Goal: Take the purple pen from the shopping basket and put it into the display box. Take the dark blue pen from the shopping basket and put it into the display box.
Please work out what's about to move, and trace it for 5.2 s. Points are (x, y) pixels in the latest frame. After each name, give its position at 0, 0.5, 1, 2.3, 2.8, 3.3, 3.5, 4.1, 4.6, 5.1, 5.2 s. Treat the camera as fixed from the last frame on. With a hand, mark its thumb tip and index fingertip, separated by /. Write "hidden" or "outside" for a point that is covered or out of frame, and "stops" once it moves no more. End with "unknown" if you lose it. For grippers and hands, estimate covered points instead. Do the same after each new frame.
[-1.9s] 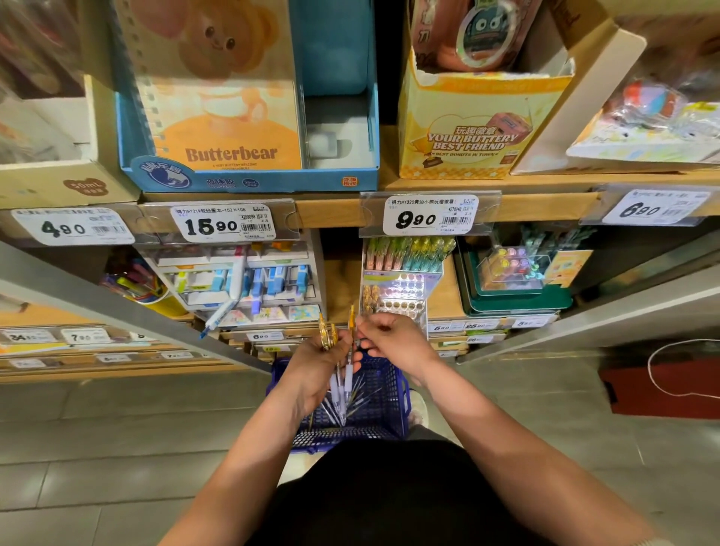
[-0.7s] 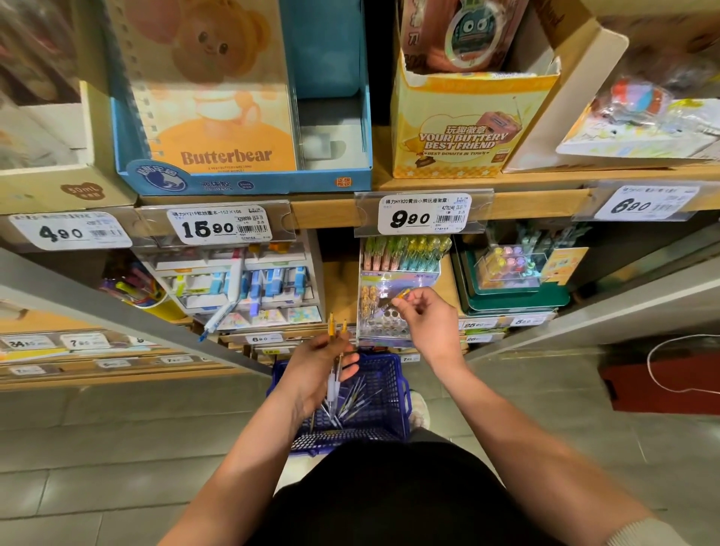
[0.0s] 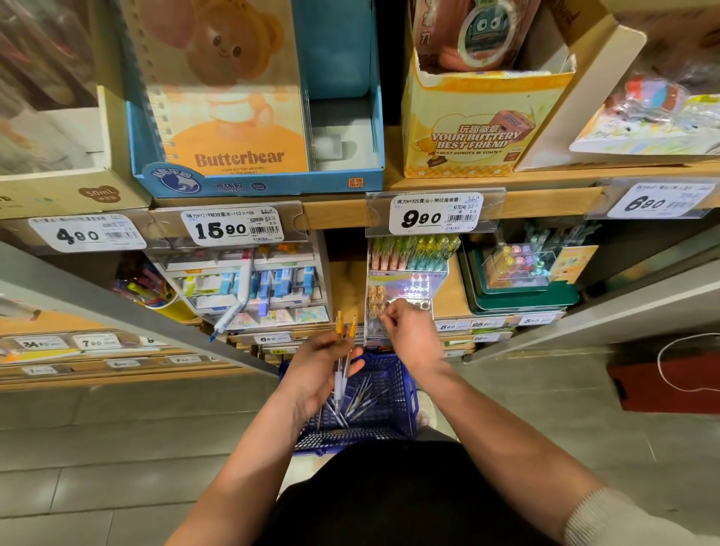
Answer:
purple pen with yellow grip: (347, 358) (359, 358) (385, 314) (381, 323) hidden hidden hidden hidden hidden hidden hidden
purple pen with yellow grip: (339, 353) (347, 355) (337, 360) (342, 356) (368, 354) (401, 311) (393, 313) (383, 322) hidden hidden hidden
left hand: (351, 345)/(352, 341) (360, 343)/(367, 340) (346, 344)/(347, 342) (348, 343)/(348, 337) (375, 345)/(375, 340) (353, 338)/(352, 334) (347, 336)/(347, 332) (343, 335)/(345, 333) (336, 337)/(349, 339) (317, 409)/(326, 409) (307, 417)/(314, 417)
right hand: (386, 316)/(390, 316) (365, 334)/(364, 322) (393, 306)/(400, 300) (383, 322)/(386, 315) (382, 333)/(382, 330) (410, 306)/(415, 307) (400, 313)/(404, 312) (388, 328)/(392, 324) (401, 334)/(400, 328) (383, 412)/(381, 401) (383, 417)/(381, 409)

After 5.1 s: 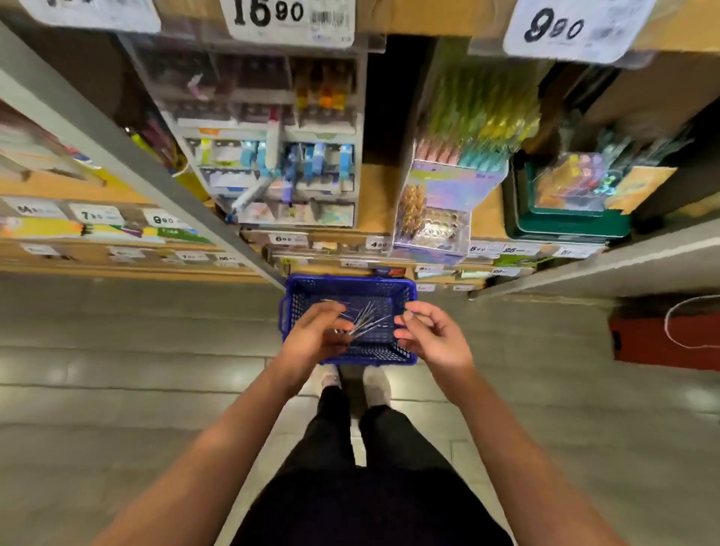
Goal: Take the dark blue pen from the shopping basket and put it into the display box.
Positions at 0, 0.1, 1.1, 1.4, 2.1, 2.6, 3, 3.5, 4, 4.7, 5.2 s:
bunch of purple pens with yellow grips: hidden hidden hidden hidden (328, 309) (314, 308) (319, 308) (312, 312) stops
purple pen with yellow grip: hidden hidden (319, 337) (319, 337) (319, 337) (319, 337) (319, 337) (319, 337) (319, 337) (319, 337) (323, 316)
left hand: (338, 311)/(347, 312) (326, 320)/(332, 321) (304, 340)/(309, 337) (307, 320)/(312, 320) (328, 312)/(330, 305) (317, 308)/(318, 309) (321, 309)/(324, 309) (317, 308)/(319, 307) (320, 308)/(322, 307) (318, 305)/(318, 308) (322, 309)/(325, 312)
right hand: (407, 320)/(404, 311) (403, 327)/(400, 321) (351, 332)/(350, 331) (344, 309)/(344, 305) (332, 302)/(331, 302) (354, 310)/(348, 307) (324, 305)/(324, 306) (341, 313)/(341, 309) (327, 305)/(330, 306) (317, 335)/(325, 340) (322, 315)/(325, 319)

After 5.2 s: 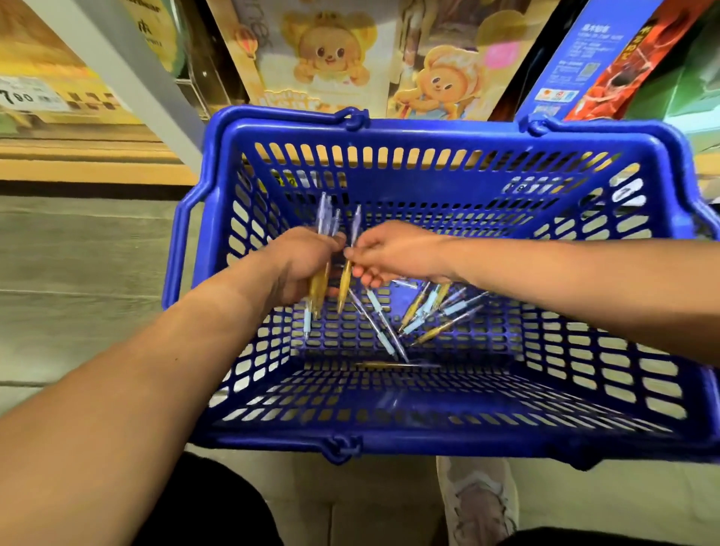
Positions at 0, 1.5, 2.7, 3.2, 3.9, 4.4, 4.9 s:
bunch of purple pens with yellow grips: (322, 254) (349, 257) (340, 255) (349, 261) (346, 251) (340, 254) (350, 259)
purple pen with yellow grip: (447, 325) (362, 283) hidden hidden hidden hidden hidden
purple pen with yellow grip: (398, 365) (398, 365) (401, 360) (365, 283) hidden hidden hidden
purple pen with yellow grip: hidden hidden hidden (455, 288) (453, 286) (451, 270) (364, 277)
left hand: (346, 238)/(354, 251) (369, 243)/(383, 259) (370, 242)/(380, 249) (382, 247)/(387, 263) (383, 240)/(378, 249) (369, 241)/(363, 242) (379, 242)/(370, 251)
right hand: (345, 257)/(353, 271) (376, 249)/(372, 254) (433, 352)/(427, 348) (379, 229)/(378, 242) (434, 275)/(459, 283) (438, 271)/(448, 281) (354, 278)/(371, 291)

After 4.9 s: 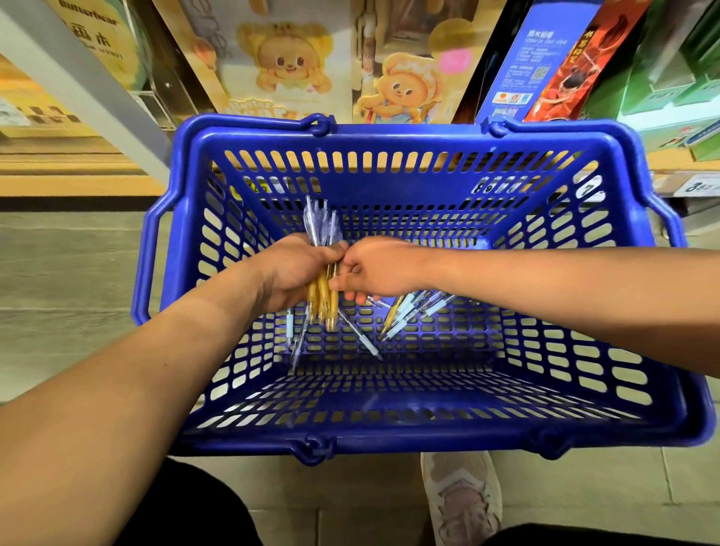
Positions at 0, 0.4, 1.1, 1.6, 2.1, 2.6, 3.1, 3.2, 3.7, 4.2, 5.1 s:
bunch of purple pens with yellow grips: (322, 263) (306, 259) (304, 248) (322, 245) hidden hidden hidden hidden hidden hidden hidden
purple pen with yellow grip: (396, 306) (396, 306) (391, 297) (375, 260) hidden hidden hidden hidden hidden hidden hidden
left hand: (349, 246)/(342, 255) (334, 241)/(323, 244) (334, 235)/(316, 235) (351, 226)/(347, 233) unknown
right hand: (327, 282)/(344, 294) (386, 283)/(408, 293) (391, 283)/(408, 288) (373, 256)/(372, 249) unknown

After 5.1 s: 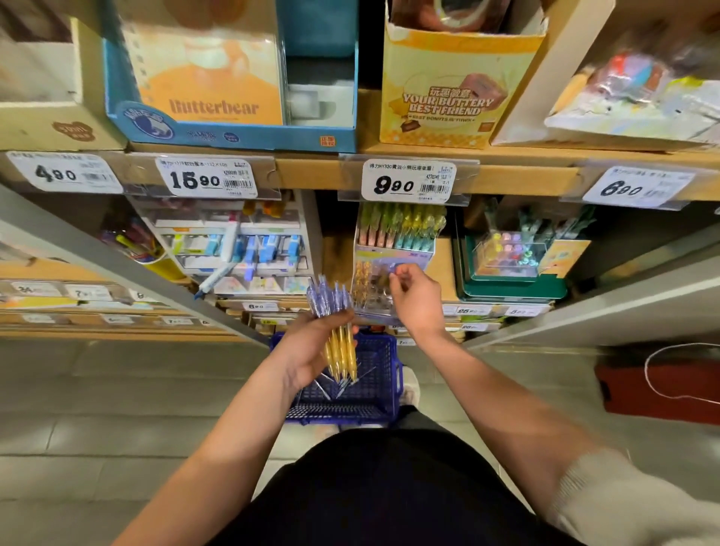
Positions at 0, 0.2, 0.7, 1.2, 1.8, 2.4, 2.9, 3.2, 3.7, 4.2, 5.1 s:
bunch of purple pens with yellow grips: (335, 330) (338, 330) (348, 321) (354, 316) (351, 318) (358, 319) (349, 320) (344, 321) (343, 317) (354, 321) (341, 323)
purple pen with yellow grip: hidden hidden hidden (406, 267) (392, 275) hidden hidden hidden hidden hidden hidden
purple pen with yellow grip: hidden hidden hidden hidden hidden (372, 321) (405, 273) (393, 273) (386, 277) hidden hidden
purple pen with yellow grip: hidden hidden hidden hidden hidden hidden hidden hidden hidden (369, 319) (383, 283)
left hand: (355, 312)/(343, 308) (356, 313)/(348, 310) (373, 303)/(368, 300) (373, 302)/(371, 301) (364, 303)/(367, 302) (380, 303)/(374, 299) (365, 310)/(364, 309) (358, 310)/(360, 310) (360, 307)/(360, 306) (373, 310)/(375, 305) (356, 312)/(357, 311)
right hand: (395, 277)/(392, 274) (393, 274)/(390, 274) (374, 285)/(372, 291) (419, 258)/(417, 253) (400, 273)/(402, 267) (369, 293)/(370, 293) (413, 266)/(416, 261) (401, 272)/(403, 264) (395, 280)/(397, 271) (372, 297)/(373, 295) (386, 280)/(386, 269)

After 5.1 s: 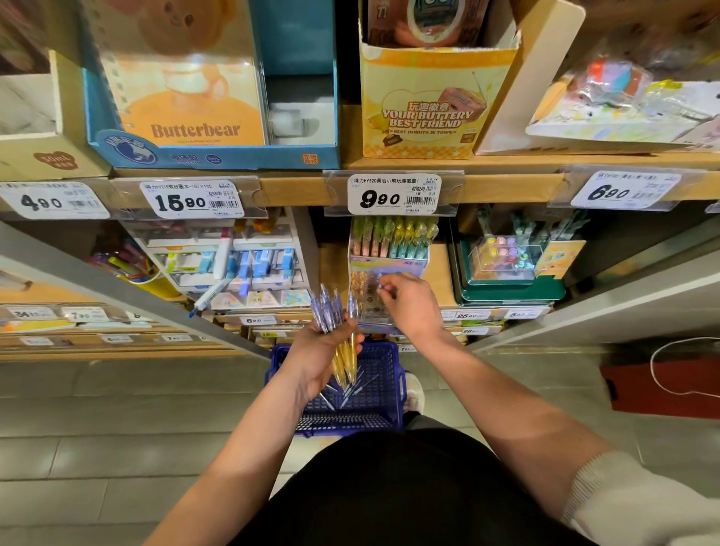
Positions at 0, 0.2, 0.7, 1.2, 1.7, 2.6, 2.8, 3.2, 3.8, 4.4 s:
bunch of purple pens with yellow grips: (339, 335) (340, 334) (352, 331) (348, 334) (342, 336) (342, 336) (341, 336) (336, 335) (342, 340) (356, 340)
purple pen with yellow grip: hidden hidden (375, 317) (401, 285) (391, 298) hidden hidden hidden hidden hidden
purple pen with yellow grip: hidden hidden hidden hidden hidden (402, 289) (395, 295) (385, 291) hidden hidden
left hand: (353, 324)/(354, 322) (355, 323)/(355, 320) (371, 319)/(372, 315) (361, 323)/(360, 321) (354, 326)/(354, 321) (355, 321)/(357, 321) (351, 322)/(351, 321) (347, 323)/(346, 321) (354, 323)/(357, 320) (367, 326)/(371, 323)
right hand: (382, 289)/(382, 279) (382, 286)/(383, 284) (379, 305)/(380, 302) (407, 282)/(410, 279) (395, 296)/(397, 291) (411, 286)/(411, 284) (400, 292)/(400, 287) (392, 295)/(391, 287) (381, 303)/(380, 305) (423, 288)/(420, 288)

